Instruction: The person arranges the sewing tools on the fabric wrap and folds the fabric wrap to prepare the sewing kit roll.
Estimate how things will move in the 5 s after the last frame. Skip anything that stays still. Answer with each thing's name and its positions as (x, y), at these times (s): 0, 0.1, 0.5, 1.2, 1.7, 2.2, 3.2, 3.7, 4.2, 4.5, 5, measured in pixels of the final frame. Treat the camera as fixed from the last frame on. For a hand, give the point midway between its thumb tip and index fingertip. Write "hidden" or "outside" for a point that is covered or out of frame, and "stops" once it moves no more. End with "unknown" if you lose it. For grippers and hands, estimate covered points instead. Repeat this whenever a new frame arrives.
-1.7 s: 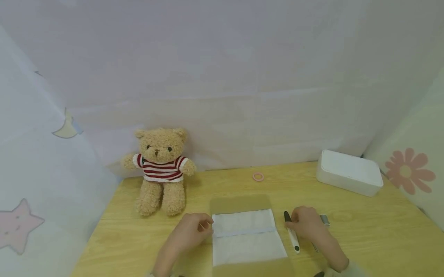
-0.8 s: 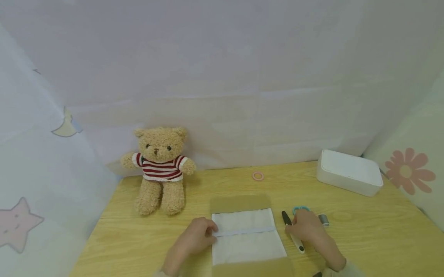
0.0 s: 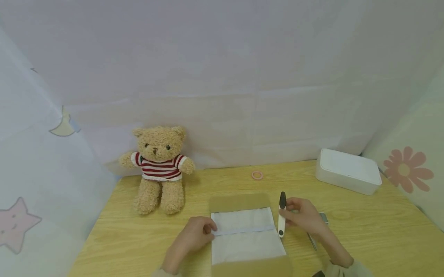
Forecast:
white thread snips with black cap: (282, 215) (281, 214) (262, 208) (225, 207) (225, 208) (223, 210) (221, 213) (219, 217) (218, 222) stops
right hand: (274, 210) (272, 208) (255, 203) (218, 204) (219, 206) (218, 208) (217, 205) (215, 207) (213, 212) stops

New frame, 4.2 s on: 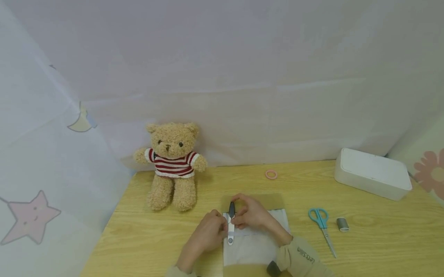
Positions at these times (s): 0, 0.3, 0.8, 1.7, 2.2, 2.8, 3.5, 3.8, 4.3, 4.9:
white thread snips with black cap: (231, 223) (231, 224) (231, 225) (231, 227) (231, 233) (239, 254) stops
left hand: (221, 234) (221, 234) (221, 235) (220, 234) (220, 233) (223, 231) (235, 229) (239, 231) (241, 233) (242, 234)
right hand: (225, 211) (225, 213) (225, 213) (224, 215) (225, 220) (225, 211) (266, 199) (283, 196) (303, 198) (314, 206)

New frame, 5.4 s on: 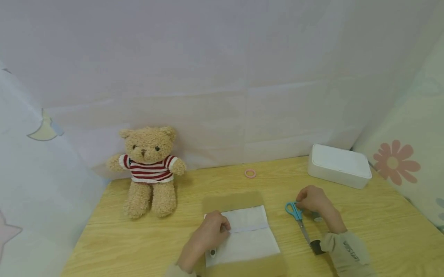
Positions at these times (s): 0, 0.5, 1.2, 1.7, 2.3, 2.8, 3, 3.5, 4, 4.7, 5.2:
blue-handled scissors: (299, 220) (296, 218) (290, 213) (276, 211) (259, 206) (245, 206) (244, 206) (239, 204) (237, 211) (237, 214) (239, 214)
right hand: (292, 205) (289, 203) (284, 196) (274, 193) (260, 189) (247, 189) (245, 190) (242, 188) (238, 195) (238, 198) (238, 199)

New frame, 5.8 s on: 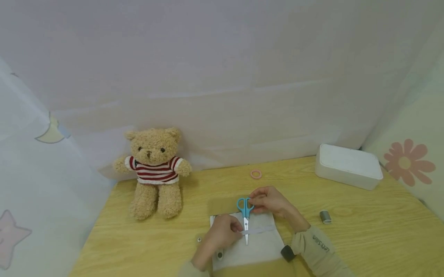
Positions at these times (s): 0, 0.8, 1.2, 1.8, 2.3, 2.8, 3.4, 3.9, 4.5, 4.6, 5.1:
blue-handled scissors: (246, 218) (246, 221) (246, 226) (245, 229) (245, 228) (244, 231) stops
right hand: (244, 201) (244, 204) (243, 209) (242, 210) (243, 210) (242, 212) (244, 214) (243, 215) stops

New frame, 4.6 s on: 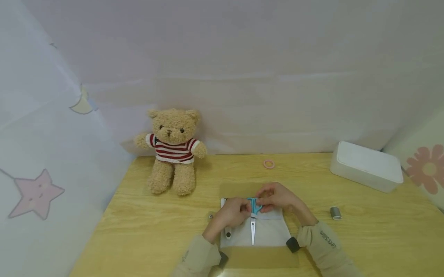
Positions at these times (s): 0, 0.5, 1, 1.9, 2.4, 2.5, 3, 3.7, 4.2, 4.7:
gray thread spool: (336, 213) (336, 213) (336, 213) (336, 213) (336, 213) (336, 213) (335, 214) (335, 213) (331, 207) (323, 202)
left hand: (243, 214) (244, 217) (244, 218) (257, 214) (258, 213) (257, 214) (255, 216) (256, 220) (252, 219) (256, 220)
right hand: (251, 201) (252, 203) (254, 202) (311, 191) (332, 200) (331, 201) (326, 206) (326, 208) (322, 202) (317, 197)

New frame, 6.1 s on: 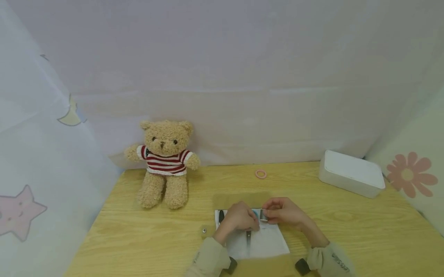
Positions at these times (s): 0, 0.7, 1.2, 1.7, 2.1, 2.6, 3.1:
gray thread spool: (264, 215) (263, 219) (262, 221) (263, 221) (263, 223) stops
right hand: (258, 212) (257, 214) (256, 216) (257, 217) (256, 217) (255, 219) (255, 221)

